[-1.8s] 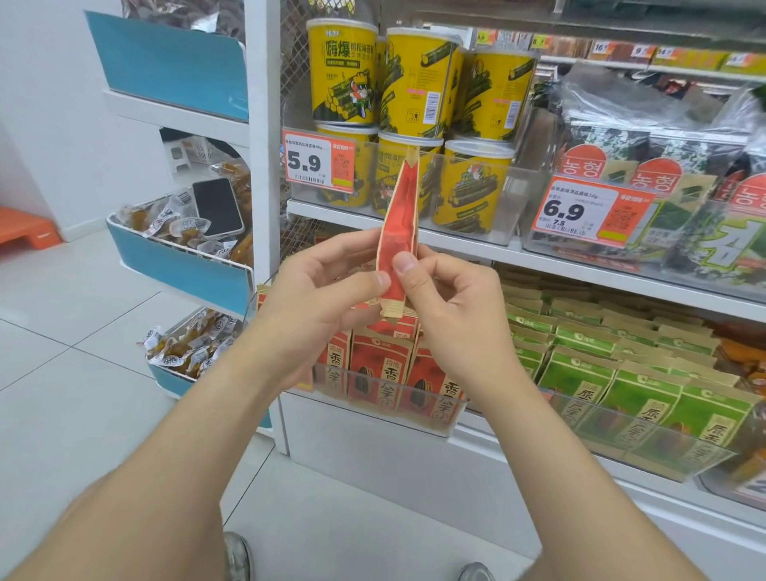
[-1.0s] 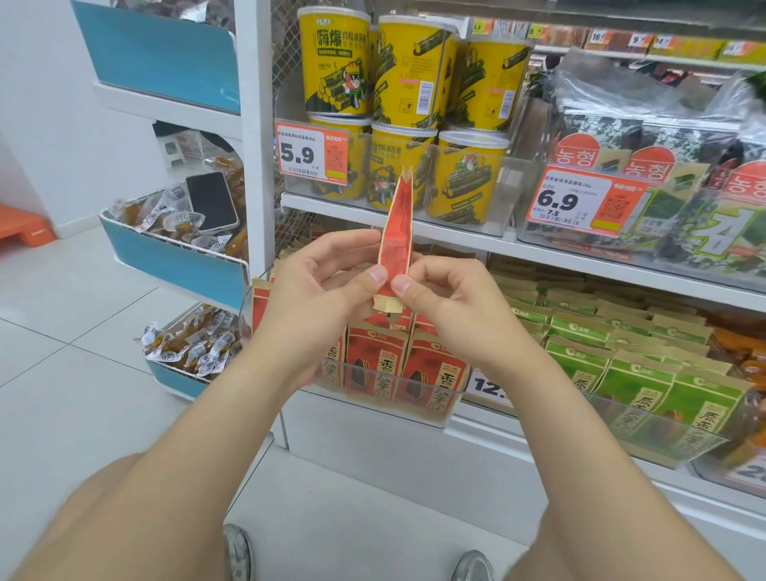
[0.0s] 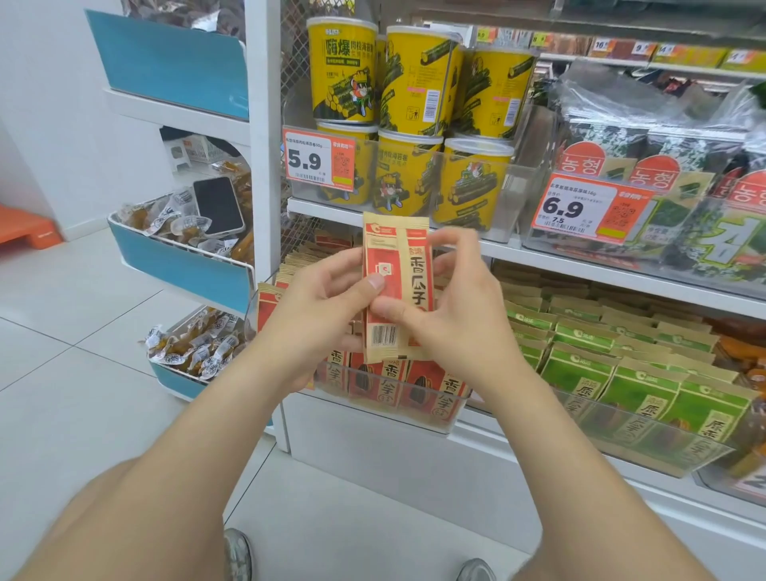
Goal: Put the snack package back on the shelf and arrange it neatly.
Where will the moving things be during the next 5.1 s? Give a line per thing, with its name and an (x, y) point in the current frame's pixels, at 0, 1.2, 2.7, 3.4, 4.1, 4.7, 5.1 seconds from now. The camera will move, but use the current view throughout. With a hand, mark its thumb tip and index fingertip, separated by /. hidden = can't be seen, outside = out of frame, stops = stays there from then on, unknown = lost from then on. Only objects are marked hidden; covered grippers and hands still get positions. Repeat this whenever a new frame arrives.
red sunflower seed packet: (397, 285) (392, 352) (390, 286) (398, 304) (406, 304) (414, 307) (419, 317)
left hand: (378, 276)/(391, 252) (386, 277)/(378, 288) (366, 254)/(369, 252) (374, 270)/(389, 265) (379, 261)/(390, 249) (387, 269)/(399, 254) (386, 270)/(388, 261)
right hand: (374, 302)/(424, 247) (397, 266)/(390, 296) (375, 292)/(400, 244) (396, 268)/(408, 252) (407, 254)/(402, 252) (396, 262)/(404, 261) (406, 256)/(401, 269)

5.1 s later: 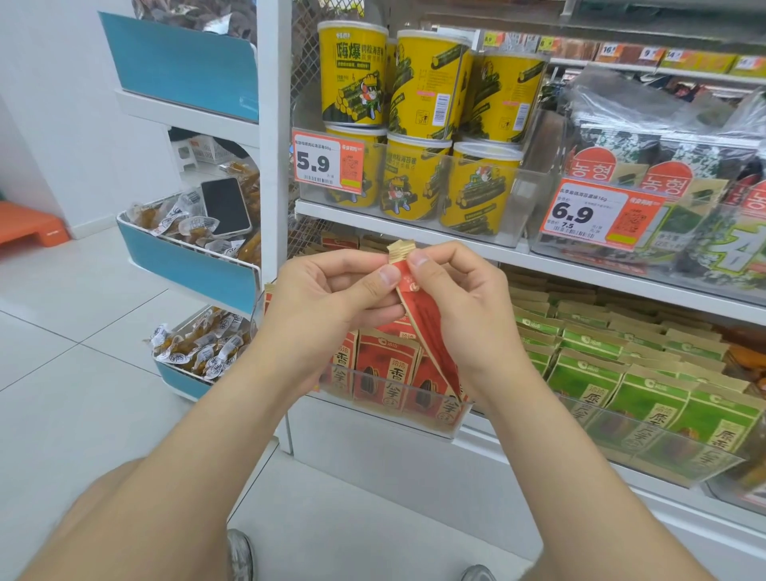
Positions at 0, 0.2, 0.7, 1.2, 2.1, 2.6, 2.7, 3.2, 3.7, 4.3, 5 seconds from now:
red sunflower seed packet: (427, 321) (420, 320) (388, 282) (390, 259) (372, 345) (422, 309) (406, 287) (395, 278) (366, 261) (333, 316) hidden
left hand: (395, 274)/(397, 264) (387, 276)/(389, 272) (356, 258)/(350, 227) (346, 250)/(343, 252) (362, 256)/(385, 288) (400, 286)/(417, 323) (384, 271)/(406, 304) (399, 340)/(397, 289) (318, 334)/(330, 325) (317, 330)/(313, 318) (350, 339)/(345, 341)
right hand: (415, 260)/(409, 273) (408, 263)/(405, 272) (397, 299)/(395, 263) (429, 248)/(461, 234) (401, 275)/(398, 301) (464, 243)/(455, 251) (437, 253)/(434, 257) (425, 254)/(413, 262) (383, 266)/(391, 268) (359, 309)/(364, 330) (354, 305)/(359, 300)

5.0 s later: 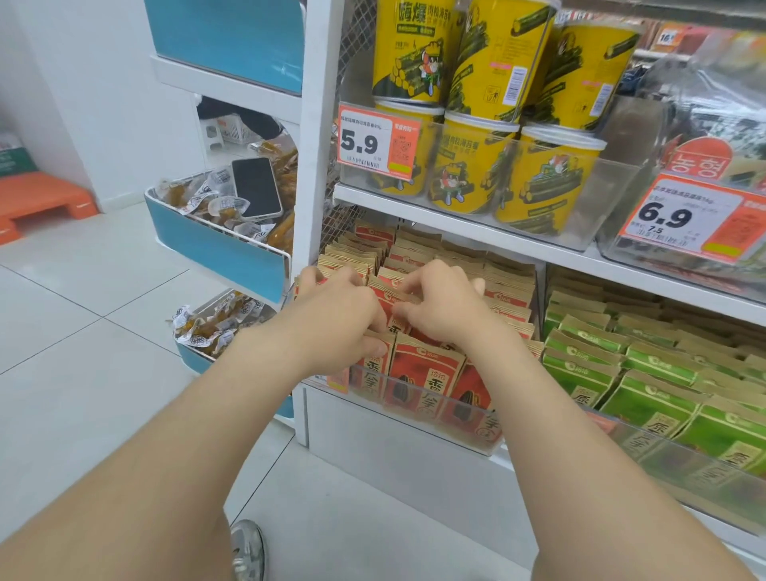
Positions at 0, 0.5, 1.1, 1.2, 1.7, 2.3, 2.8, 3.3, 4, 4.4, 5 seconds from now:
red sunflower seed packet: (389, 300) (399, 284) (511, 251) (490, 283) (454, 344) (459, 340) (438, 298) (491, 248) (457, 253) (462, 292) (450, 326)
left hand: (388, 341)/(381, 342) (384, 346)/(385, 340) (390, 264)/(410, 265) (423, 241)/(427, 247) (480, 264)/(468, 268) (489, 261)/(479, 271) (430, 218)/(434, 231) (472, 296)/(492, 249) (430, 307)/(465, 228) (449, 279)/(440, 283) (463, 283)/(435, 253)
right hand: (393, 303)/(397, 297) (419, 265)/(415, 257) (557, 210)/(573, 200) (535, 223)/(553, 213) (504, 256)/(484, 258) (504, 254)/(482, 260) (440, 327)/(448, 299) (490, 265)/(492, 293) (469, 275)/(463, 310) (428, 315)/(503, 238) (471, 273)/(466, 288)

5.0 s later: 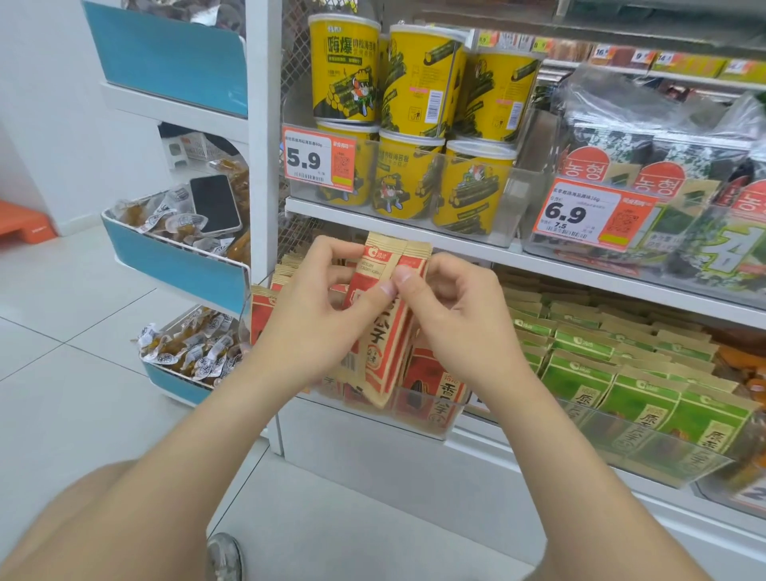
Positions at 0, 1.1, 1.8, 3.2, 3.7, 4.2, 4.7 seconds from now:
red sunflower seed packet: (383, 319) (403, 299) (371, 305) (397, 327) (403, 320) (405, 320) (378, 318)
left hand: (390, 280)/(367, 255) (399, 294)/(377, 270) (368, 265)/(362, 265) (386, 294)/(407, 276) (367, 277)/(399, 291) (371, 275)/(377, 270) (347, 259)/(358, 261)
right hand: (397, 271)/(396, 284) (444, 254)/(431, 271) (365, 309)/(382, 260) (408, 262)/(400, 280) (389, 275)/(394, 274) (401, 266)/(392, 282) (377, 285)/(379, 275)

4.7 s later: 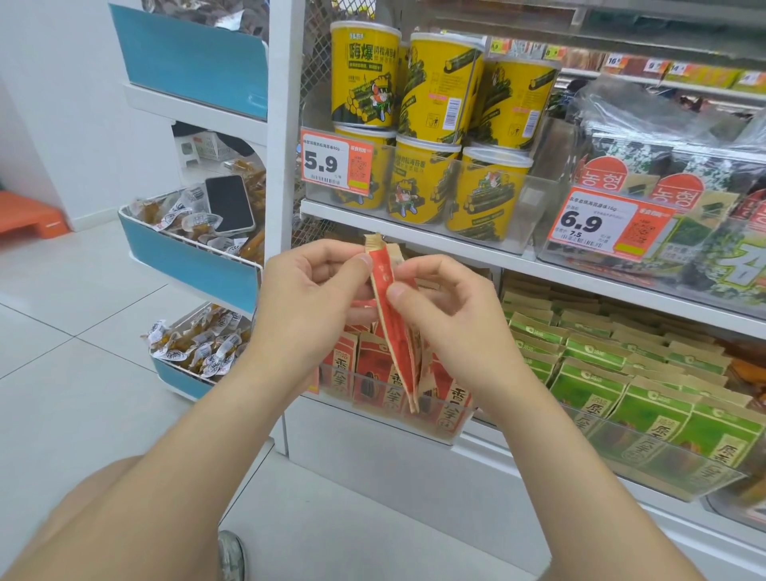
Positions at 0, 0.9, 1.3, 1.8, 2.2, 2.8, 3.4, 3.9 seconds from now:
red sunflower seed packet: (394, 321) (408, 253) (392, 279) (387, 295) (398, 267) (363, 291) (352, 296) (350, 293)
left hand: (364, 262)/(375, 264) (403, 302)/(406, 310) (380, 271)/(398, 277) (369, 263)/(390, 299) (326, 255)/(354, 281) (336, 328)/(350, 321) (329, 331)/(344, 316) (354, 307)/(346, 330)
right hand: (394, 288)/(396, 279) (425, 260)/(413, 301) (374, 307)/(407, 276) (362, 357)/(384, 259) (426, 278)/(417, 259) (381, 271)/(375, 265) (362, 309)/(371, 339) (378, 286)/(365, 265)

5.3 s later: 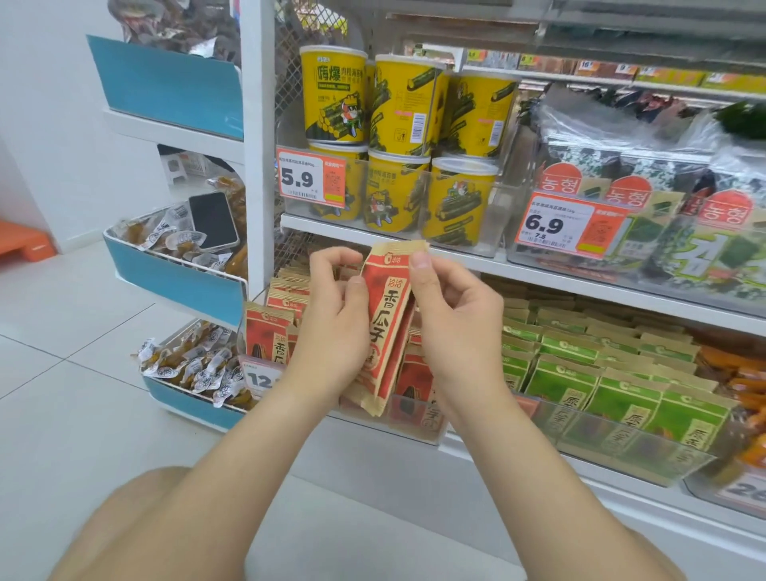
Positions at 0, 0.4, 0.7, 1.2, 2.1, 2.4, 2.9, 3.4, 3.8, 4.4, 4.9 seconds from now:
red sunflower seed packet: (384, 323) (407, 354) (427, 359) (385, 330) (407, 292) (396, 276) (405, 267) (389, 288) (399, 294) (396, 312) (396, 354)
left hand: (355, 272)/(363, 262) (421, 281)/(418, 287) (423, 290)/(436, 318) (372, 264)/(383, 293) (387, 305)/(394, 303) (374, 285)/(383, 280) (380, 327)/(397, 270) (379, 308)/(393, 278) (381, 299)/(396, 294) (384, 289)/(387, 275) (402, 315)/(390, 285)
right hand: (421, 257)/(407, 257) (435, 288)/(425, 290) (448, 295)/(443, 294) (383, 323)/(395, 312) (419, 283)/(408, 314) (385, 310)/(407, 325) (408, 291)/(403, 313) (396, 320)/(384, 334) (372, 334)/(398, 341) (408, 305)/(413, 293) (416, 294)/(423, 335)

